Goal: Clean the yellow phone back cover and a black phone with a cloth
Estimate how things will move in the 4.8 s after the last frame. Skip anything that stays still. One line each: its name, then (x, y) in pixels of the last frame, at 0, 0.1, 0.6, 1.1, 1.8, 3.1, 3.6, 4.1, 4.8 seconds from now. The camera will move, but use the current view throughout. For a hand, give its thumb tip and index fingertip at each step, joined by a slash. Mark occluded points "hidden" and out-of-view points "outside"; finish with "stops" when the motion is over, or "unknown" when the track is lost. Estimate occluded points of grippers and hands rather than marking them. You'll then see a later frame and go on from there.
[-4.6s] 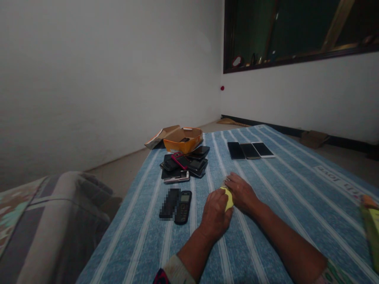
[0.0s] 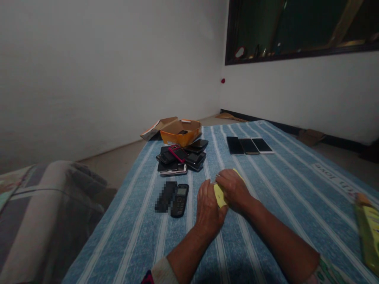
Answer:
small crumpled grey-white cloth: hidden hidden (231, 171) (235, 169) (241, 173) hidden hidden hidden (213, 185)
right hand: (221, 182)/(216, 185) (225, 178)/(220, 181) (236, 172)/(226, 170) (240, 173)/(232, 171) (243, 174)/(239, 176) (245, 178)/(243, 179) unknown

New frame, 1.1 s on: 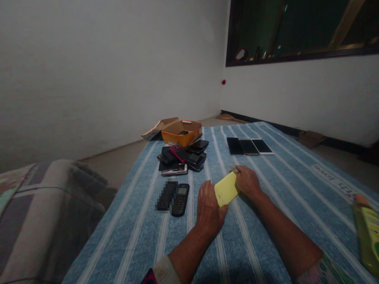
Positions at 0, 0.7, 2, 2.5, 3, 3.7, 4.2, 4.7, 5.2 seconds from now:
small crumpled grey-white cloth: (235, 170) (241, 173) hidden hidden hidden (213, 185) (220, 184) (229, 181) (231, 182)
right hand: (240, 173)/(232, 171) (243, 174)/(239, 177) (245, 179)/(243, 180) unknown

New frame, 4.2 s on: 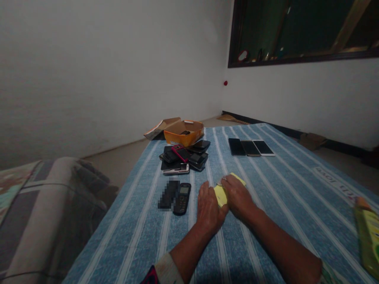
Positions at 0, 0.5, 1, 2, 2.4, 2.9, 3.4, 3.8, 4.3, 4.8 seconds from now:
small crumpled grey-white cloth: (221, 184) (230, 181) (232, 183) (231, 183) (225, 188) (221, 188) (216, 187) (223, 179) (219, 182) (231, 173)
right hand: (224, 188)/(220, 185) (233, 189)/(228, 182) (238, 190)/(230, 183) (236, 191)/(227, 183) (231, 196)/(223, 188) (227, 194)/(218, 190) (219, 188)/(214, 188) (228, 181)/(221, 181) (224, 184)/(218, 185) (236, 177)/(227, 174)

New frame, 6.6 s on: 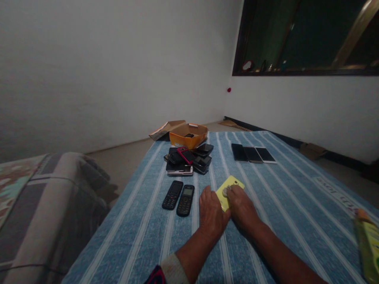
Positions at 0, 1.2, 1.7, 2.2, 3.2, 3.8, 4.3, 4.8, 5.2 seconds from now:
yellow phone: (228, 193) (228, 193) (227, 193) (228, 193) (231, 197) (235, 200) (235, 199) (232, 203) (228, 196)
small crumpled grey-white cloth: (226, 192) (225, 191) (225, 192) (228, 190) (235, 186) (233, 187) (238, 184) (232, 187) (229, 189)
left hand: (225, 209)/(216, 194) (224, 207)/(216, 194) (224, 208)/(217, 195) (226, 209)/(215, 195) (228, 218)/(221, 202) (230, 224)/(235, 212) (227, 215)/(230, 196) (230, 213)/(236, 176) (231, 208)/(233, 177)
right hand: (229, 196)/(224, 195) (228, 197)/(222, 191) (228, 198)/(221, 193) (231, 194)/(226, 193) (241, 189)/(232, 183) (237, 189)/(227, 182) (244, 187)/(233, 181) (236, 190)/(227, 188) (231, 194)/(223, 192)

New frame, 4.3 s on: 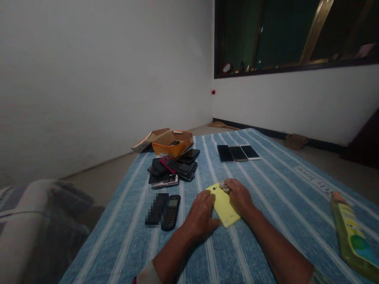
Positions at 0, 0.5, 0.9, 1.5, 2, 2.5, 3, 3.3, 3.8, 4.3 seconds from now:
yellow phone: (224, 204) (221, 208) (216, 203) (215, 200) (215, 199) (215, 199) (218, 202) (217, 200) stops
small crumpled grey-white cloth: (226, 188) (220, 192) (216, 195) (215, 195) (219, 193) (221, 191) (208, 196) (219, 191) stops
left hand: (216, 223)/(218, 202) (219, 220)/(222, 179) (221, 214)/(219, 182) (219, 206)/(212, 187) (218, 207)/(206, 187) (214, 209)/(208, 190) (211, 211)/(207, 192) (213, 210)/(207, 191) stops
right hand: (232, 189)/(221, 185) (224, 194)/(216, 194) (218, 200)/(210, 198) (218, 197)/(212, 201) (219, 194)/(216, 196) (221, 195)/(216, 194) (209, 203)/(204, 201) (219, 197)/(215, 196) (224, 196)/(217, 194) (221, 197)/(214, 195)

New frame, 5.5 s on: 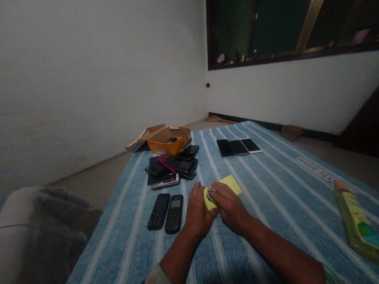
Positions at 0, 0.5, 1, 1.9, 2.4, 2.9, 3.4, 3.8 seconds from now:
small crumpled grey-white cloth: (211, 193) (212, 192) (209, 197) (221, 179) (229, 174) (231, 175) (232, 177) (231, 178)
left hand: (212, 208)/(205, 188) (213, 208)/(206, 188) (213, 207)/(209, 195) (214, 208)/(208, 187) (214, 208)/(209, 188) (214, 208)/(208, 188) (215, 209)/(207, 188) (215, 208)/(208, 192)
right hand: (216, 200)/(206, 194) (217, 199)/(208, 196) (211, 205)/(205, 206) (222, 183)/(218, 183) (232, 178)/(225, 174) (234, 178)/(228, 173) (234, 179)/(229, 176) (234, 183)/(231, 179)

